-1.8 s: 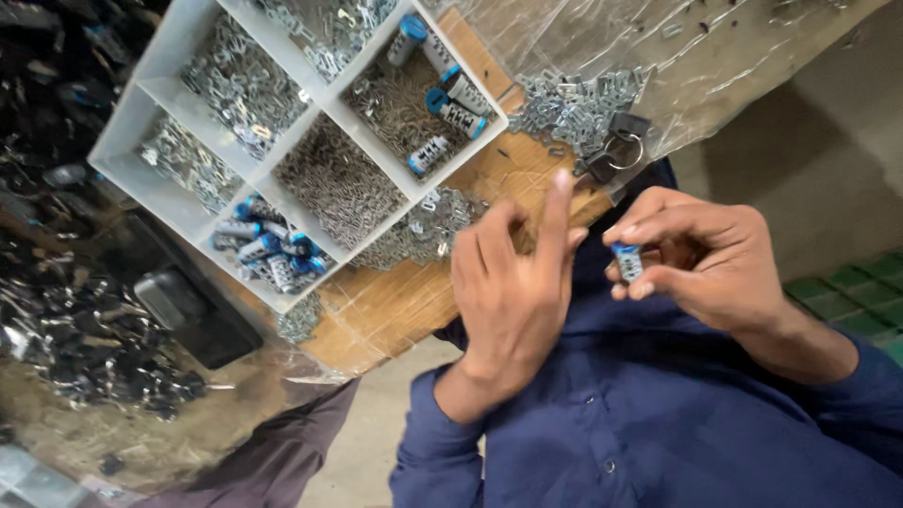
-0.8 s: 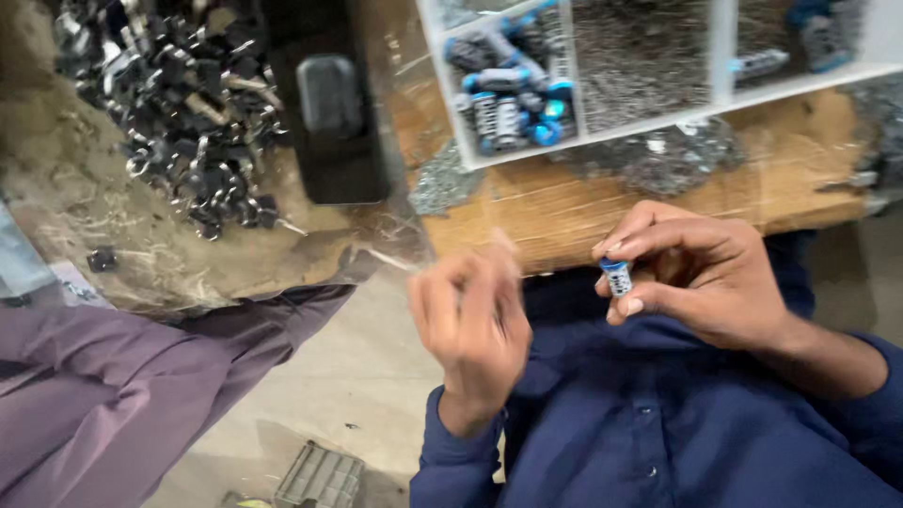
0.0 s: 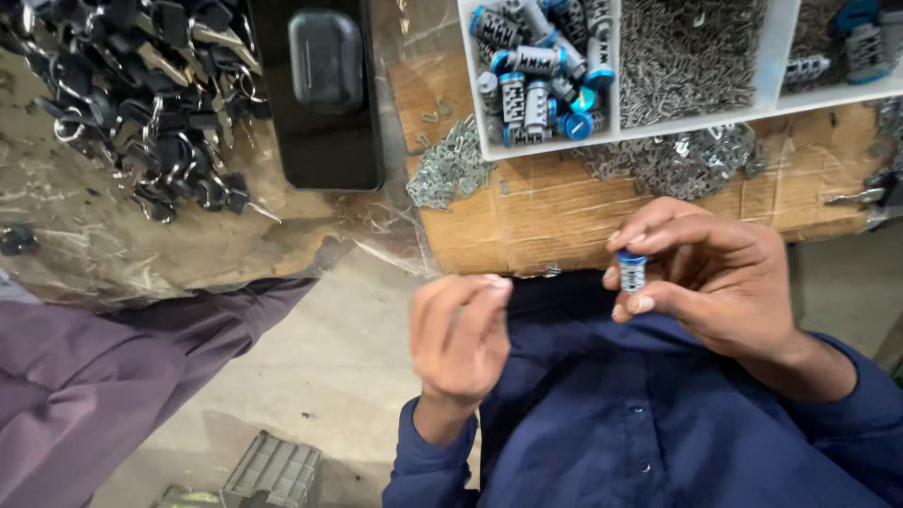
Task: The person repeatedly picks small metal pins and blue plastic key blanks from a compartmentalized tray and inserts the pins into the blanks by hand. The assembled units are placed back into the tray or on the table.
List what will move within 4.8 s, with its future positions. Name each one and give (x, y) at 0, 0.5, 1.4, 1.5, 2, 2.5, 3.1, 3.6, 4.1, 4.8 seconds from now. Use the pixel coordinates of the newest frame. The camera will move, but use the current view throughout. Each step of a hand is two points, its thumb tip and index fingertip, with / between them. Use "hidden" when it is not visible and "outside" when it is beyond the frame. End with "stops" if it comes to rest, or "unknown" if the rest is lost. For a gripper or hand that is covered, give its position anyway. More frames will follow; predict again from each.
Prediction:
grey lock cylinder with blue cap: (632, 271) (639, 279) (649, 332) (657, 286) (646, 284) (670, 280) (702, 286) (812, 314) (900, 335) (758, 234)
black-headed keys on a ring: (880, 192) (880, 192) (880, 192) (880, 192) (880, 192) (880, 192) (880, 192) (880, 192) (880, 192) (603, 230)
left hand: (503, 280)/(501, 278) (499, 287)/(505, 275) (655, 331)/(641, 283) (560, 250)/(557, 255) (579, 293)/(572, 287) (642, 326)/(644, 323) (681, 331)/(747, 326) (841, 341)/(893, 363) (901, 326)/outside (704, 240)/(677, 219)
right hand: (637, 292)/(637, 250) (644, 298)/(645, 256) (653, 346)/(648, 315) (664, 307)/(662, 270) (654, 305)/(653, 266) (671, 303)/(678, 261) (698, 311)/(709, 258) (799, 343)/(830, 289) (869, 366)/(861, 314) (782, 240)/(777, 213)

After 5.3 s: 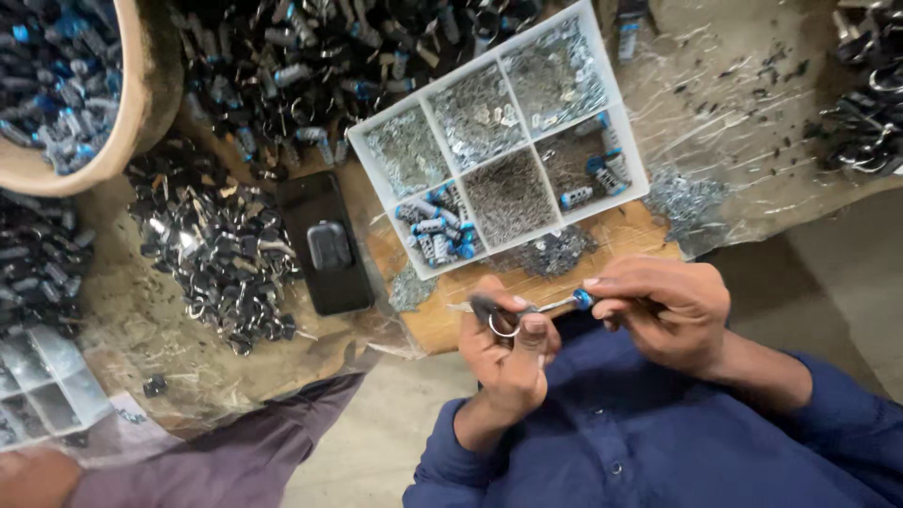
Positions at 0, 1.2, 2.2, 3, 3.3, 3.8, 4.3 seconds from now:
grey lock cylinder with blue cap: (576, 196) (579, 168) (549, 204) stops
left hand: (540, 325)/(517, 317) (520, 197)/(511, 194) (532, 206)/(517, 199) (530, 215)/(498, 212) (528, 212)/(492, 214) (526, 214)/(495, 219) (521, 214)/(493, 221)
right hand: (602, 294)/(593, 283) (583, 173)/(566, 150) (557, 210)/(561, 175) (560, 210)/(561, 176) stops

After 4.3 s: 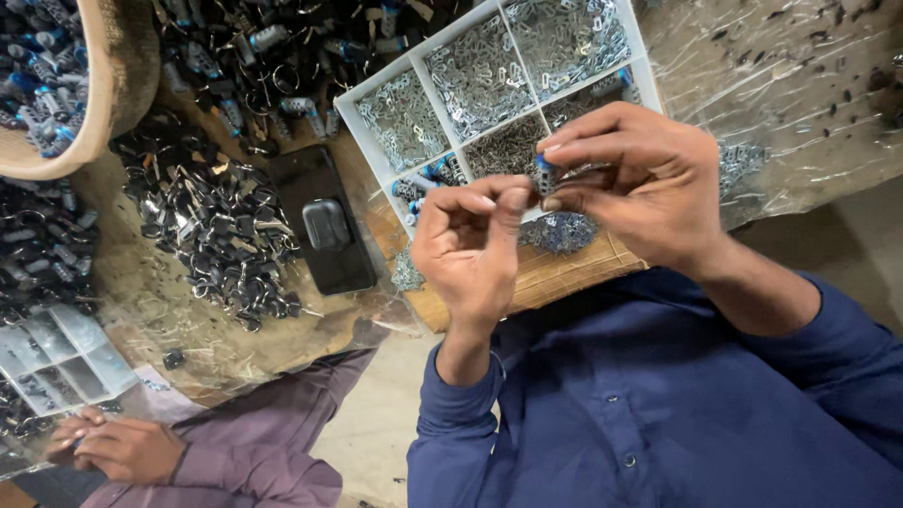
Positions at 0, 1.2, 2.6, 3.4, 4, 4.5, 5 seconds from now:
grey lock cylinder with blue cap: (545, 174) (547, 172) (544, 150) (574, 147) (811, 330) (814, 298) outside
left hand: (514, 194)/(482, 202) (532, 180)/(524, 175) (521, 178)/(505, 160) (522, 195)/(518, 178) unknown
right hand: (555, 192)/(555, 157) (550, 187)/(558, 158) (551, 163)/(553, 132) (592, 173)/(588, 123) (805, 353)/(831, 319) (806, 322)/(832, 289) outside

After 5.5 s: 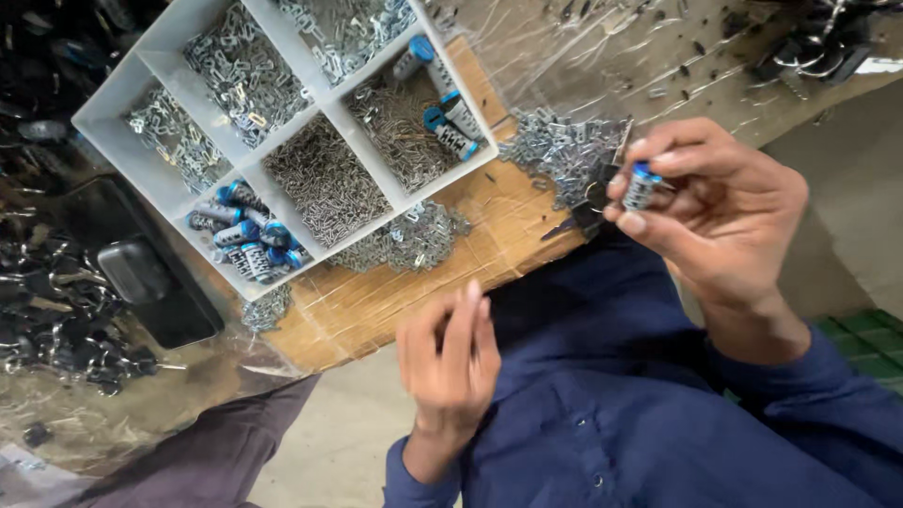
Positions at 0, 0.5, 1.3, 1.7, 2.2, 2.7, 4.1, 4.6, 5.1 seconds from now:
grey lock cylinder with blue cap: (641, 186) (622, 280) (492, 337) (481, 341) (475, 352) (483, 335) (521, 326) (493, 332) (490, 333)
left hand: (485, 294)/(482, 275) (552, 246)/(527, 196) (466, 356)/(466, 343) (364, 338)/(339, 333) (360, 332)/(299, 312) (378, 368)/(379, 361) (437, 326)/(417, 304) (410, 362)/(400, 365) (465, 346)/(461, 341)
right hand: (635, 212)/(663, 164) (616, 306)/(635, 269) (507, 354)/(489, 321) (494, 360)/(472, 330) (487, 363)/(465, 339) (495, 351)/(479, 320) (529, 340)/(518, 310) (505, 349)/(487, 313) (501, 349)/(486, 320)

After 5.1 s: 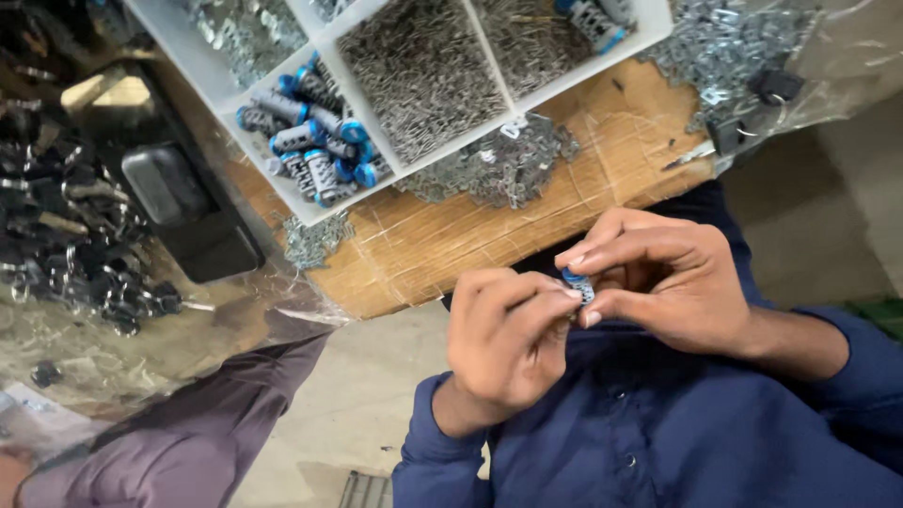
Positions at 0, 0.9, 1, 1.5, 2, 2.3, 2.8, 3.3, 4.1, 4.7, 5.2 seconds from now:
grey lock cylinder with blue cap: (578, 285) (596, 280) (599, 278) (597, 272) (664, 268) (716, 262) (704, 260) (641, 263) (684, 261) (626, 261) (655, 303)
left hand: (562, 297)/(568, 290) (490, 273)/(478, 278) (507, 289)/(496, 292) (561, 284)/(560, 279) (622, 255)/(612, 218) (633, 155)/(597, 83) (598, 208)/(599, 155) (584, 253)/(590, 245) (624, 220)/(627, 182) (585, 275)/(599, 261) (646, 303)/(645, 273)
right hand: (589, 304)/(577, 269) (605, 302)/(594, 261) (607, 300)/(598, 258) (607, 296)/(597, 255) (671, 299)/(673, 253) (711, 282)/(723, 238) (708, 282)/(715, 244) (652, 284)/(646, 243) (681, 287)/(688, 240) (636, 282)/(631, 241) (663, 318)/(654, 276)

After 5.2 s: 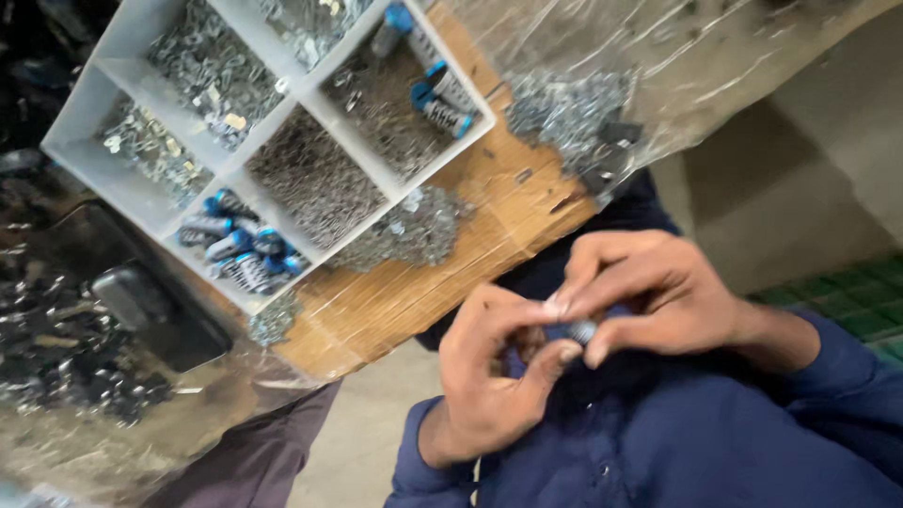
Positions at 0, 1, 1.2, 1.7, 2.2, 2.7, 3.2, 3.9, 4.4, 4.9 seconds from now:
grey lock cylinder with blue cap: (580, 330) (486, 354) hidden hidden hidden hidden hidden hidden hidden hidden
grey lock cylinder with blue cap: (446, 114) (446, 114) hidden hidden hidden outside outside (178, 134) (193, 120) (229, 125)
black-headed keys on a ring: (607, 157) (413, 391) (417, 458) hidden hidden hidden hidden hidden hidden hidden
left hand: (570, 333)/(555, 309) (464, 370)/(444, 373) (448, 434)/(439, 445) (244, 194)/(249, 190) (230, 169)/(219, 168) (256, 183)/(219, 167) (271, 216)/(232, 182) (272, 230)/(231, 214) (289, 221)/(228, 198) (302, 233)/(260, 209)
right hand: (597, 340)/(579, 304) (514, 331)/(473, 341) (497, 372)/(462, 367) (378, 99)/(383, 80) (390, 97)/(396, 84) outside outside (226, 137)/(154, 145) (270, 171)/(197, 158) (292, 141)/(244, 164)

